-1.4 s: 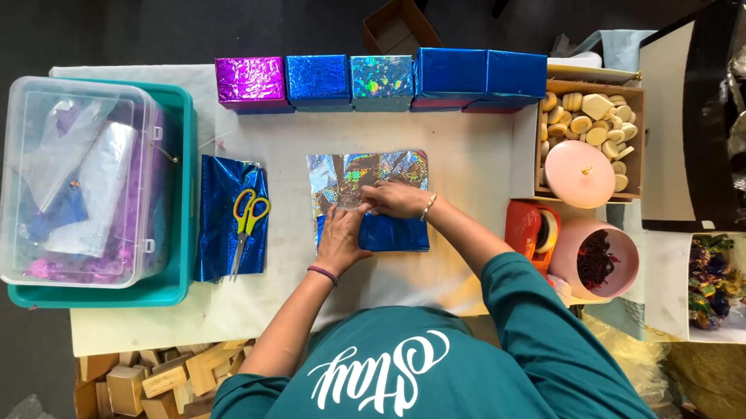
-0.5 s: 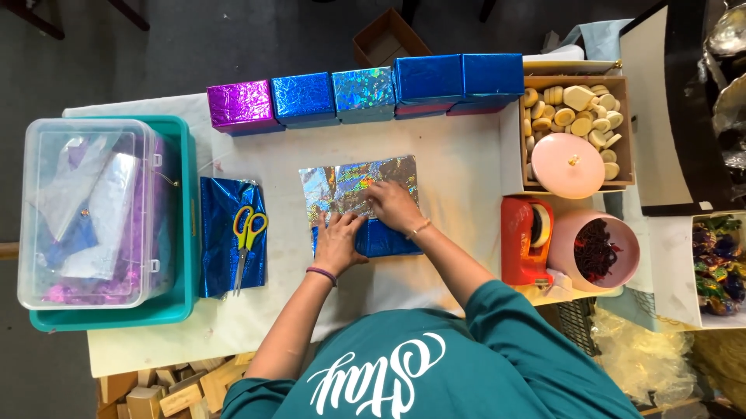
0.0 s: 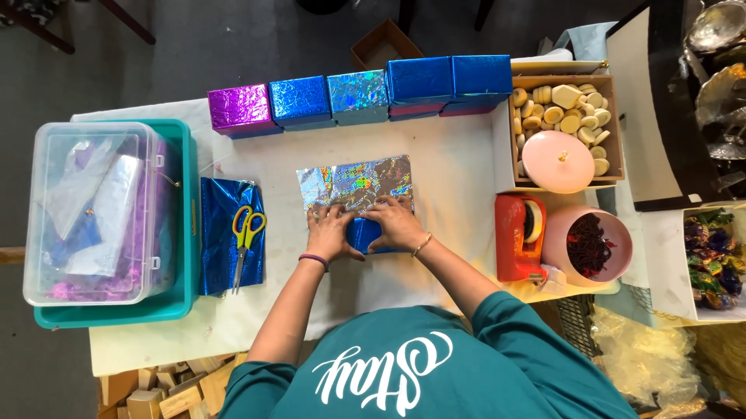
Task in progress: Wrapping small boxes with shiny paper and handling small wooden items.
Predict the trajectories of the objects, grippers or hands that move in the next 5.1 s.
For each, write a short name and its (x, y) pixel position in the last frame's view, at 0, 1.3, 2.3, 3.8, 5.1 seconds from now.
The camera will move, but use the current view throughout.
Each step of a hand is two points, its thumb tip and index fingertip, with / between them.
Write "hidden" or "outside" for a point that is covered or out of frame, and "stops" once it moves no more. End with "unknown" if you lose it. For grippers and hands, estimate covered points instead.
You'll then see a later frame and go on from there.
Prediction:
left hand: (362, 262)/(355, 214) (359, 261)/(351, 218) (335, 172)/(335, 168) (341, 247)/(349, 244) (350, 257)/(358, 241)
right hand: (372, 255)/(363, 216) (372, 264)/(362, 218) (372, 255)/(360, 210) (383, 202)/(390, 181) (408, 206)/(403, 187)

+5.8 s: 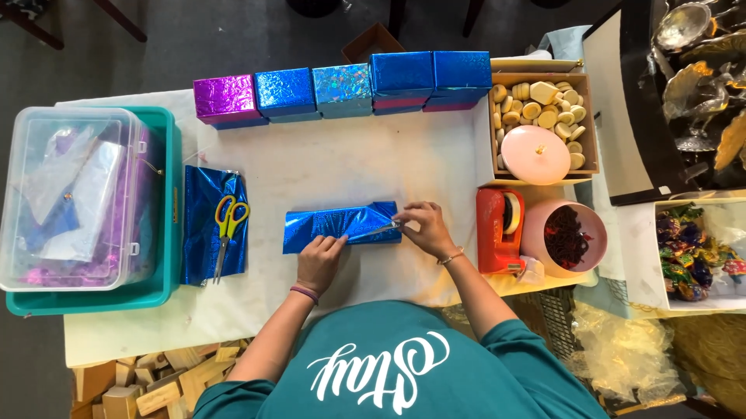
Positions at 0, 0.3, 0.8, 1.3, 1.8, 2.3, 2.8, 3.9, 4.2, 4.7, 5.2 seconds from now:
small box in shiny blue wrapping paper: (343, 226) (343, 227) (343, 227) (345, 211) (349, 196) stops
left hand: (336, 248)/(347, 236) (338, 251)/(346, 239) (338, 252)/(346, 240) (341, 237)/(347, 225) (347, 218)/(351, 208) (333, 223)/(329, 218) (354, 211)/(348, 199) (349, 216)/(355, 193) stops
right hand: (399, 229)/(394, 217) (421, 220)/(413, 211) (391, 207)/(391, 205) (365, 238)/(363, 209) (372, 212)/(364, 206) (372, 213)/(367, 210) (377, 220)/(366, 208) (506, 250)/(511, 252) (509, 254)/(513, 253) (512, 269)/(512, 266) (496, 277)/(504, 275)

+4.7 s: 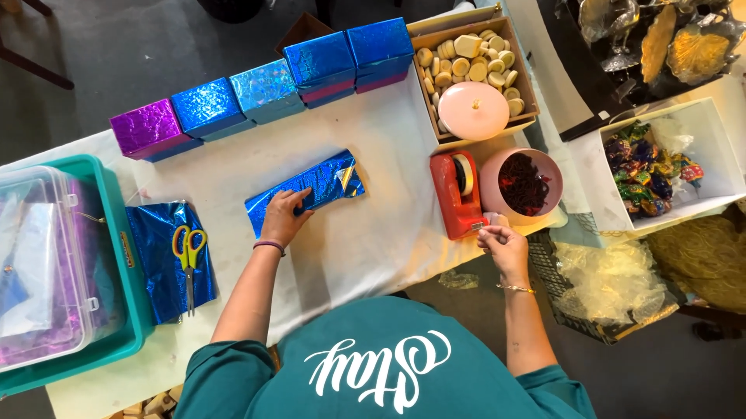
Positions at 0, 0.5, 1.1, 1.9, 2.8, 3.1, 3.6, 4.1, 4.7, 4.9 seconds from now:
small box in shiny blue wrapping paper: (305, 193) (308, 195) (305, 198) (308, 197) (309, 192) (309, 193) (309, 188) (318, 196) (326, 252) (322, 239)
left hand: (310, 214)/(310, 189) (314, 217)/(314, 192) (311, 220)/(311, 195) (314, 219)/(313, 193) (314, 217)/(313, 190) (314, 216)/(313, 191) (322, 209)/(292, 160) (318, 222)/(293, 178) (306, 286)/(307, 210) (306, 275)/(308, 203)
right hand: (483, 232)/(483, 229) (468, 244)/(476, 240) (324, 221)/(334, 221) (322, 213)/(336, 217) (342, 220)/(327, 206) (337, 215)/(317, 195) (363, 234)/(361, 211) (361, 231)/(360, 217) (340, 254)/(315, 222) (341, 245)/(323, 215)

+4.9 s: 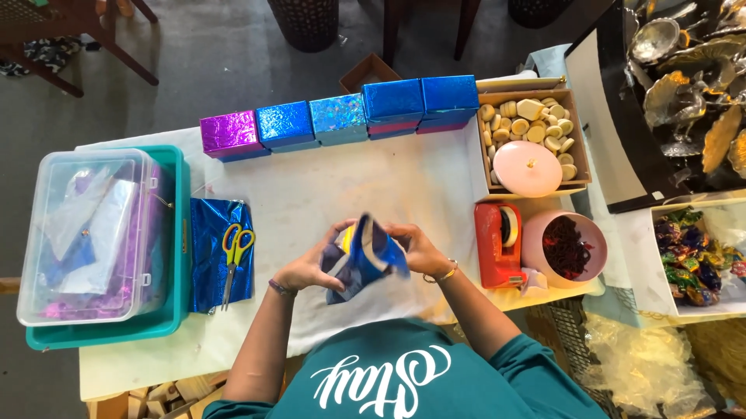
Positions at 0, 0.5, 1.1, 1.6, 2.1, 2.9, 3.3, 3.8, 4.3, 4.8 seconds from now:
small box in shiny blue wrapping paper: (365, 258) (356, 226) (364, 235) (357, 246) (367, 246) (368, 238) (370, 236) (358, 230) (352, 222) (354, 218)
left hand: (345, 290)/(357, 222) (325, 233)/(315, 212) (351, 240)/(298, 181) (338, 261)/(323, 199) (360, 277)/(365, 243) (353, 203)/(346, 195) (363, 276)/(320, 195) (359, 227)/(358, 218) (345, 213)/(347, 207) (349, 209)/(347, 204)
right hand: (381, 268)/(369, 236) (369, 247)/(377, 217) (374, 247)/(384, 216) (372, 258)/(376, 225) (382, 250)/(384, 220) (384, 252)/(384, 224) (377, 257)/(380, 225) (369, 253)/(375, 225) (361, 236)/(367, 207) (357, 236)/(363, 210)

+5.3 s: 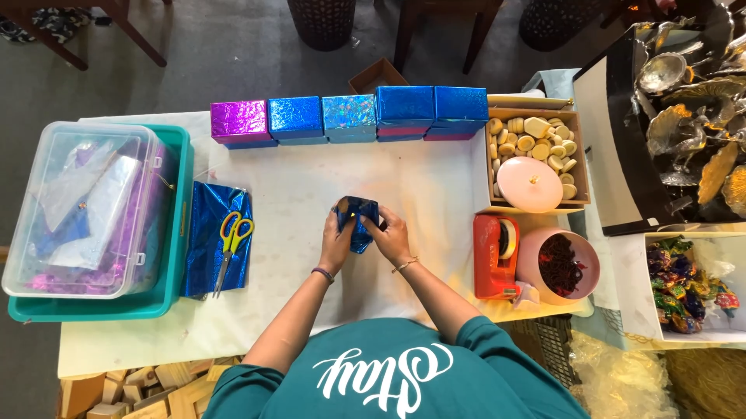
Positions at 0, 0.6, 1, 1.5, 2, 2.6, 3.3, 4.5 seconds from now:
left hand: (352, 218)/(346, 198) (314, 216)/(315, 196) (335, 212)/(348, 204) (350, 216)/(350, 207) (353, 219)/(341, 206) (353, 210)/(340, 190) (350, 216)/(351, 208) (362, 249)/(349, 212)

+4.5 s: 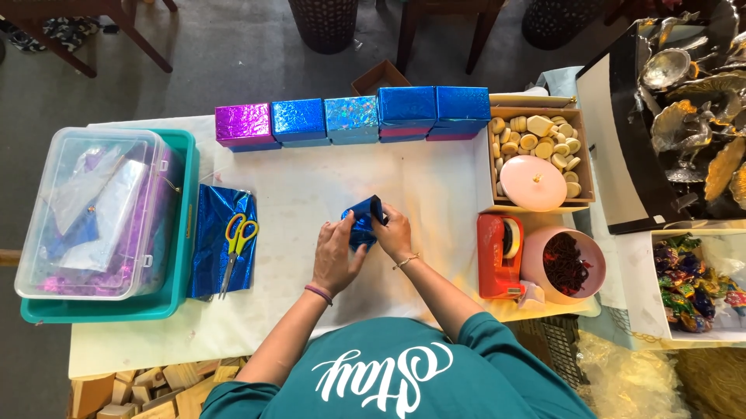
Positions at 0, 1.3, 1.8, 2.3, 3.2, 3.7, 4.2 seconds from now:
left hand: (364, 247)/(350, 210) (354, 230)/(343, 229) (347, 225)/(347, 219) (362, 244)/(355, 224) (352, 229)/(345, 214) stops
right hand: (370, 213)/(371, 206) (366, 228)/(372, 204) (365, 226)/(374, 203) (363, 219)/(371, 212) (373, 222)/(388, 203) (373, 231)/(376, 222) (383, 223)/(381, 220)

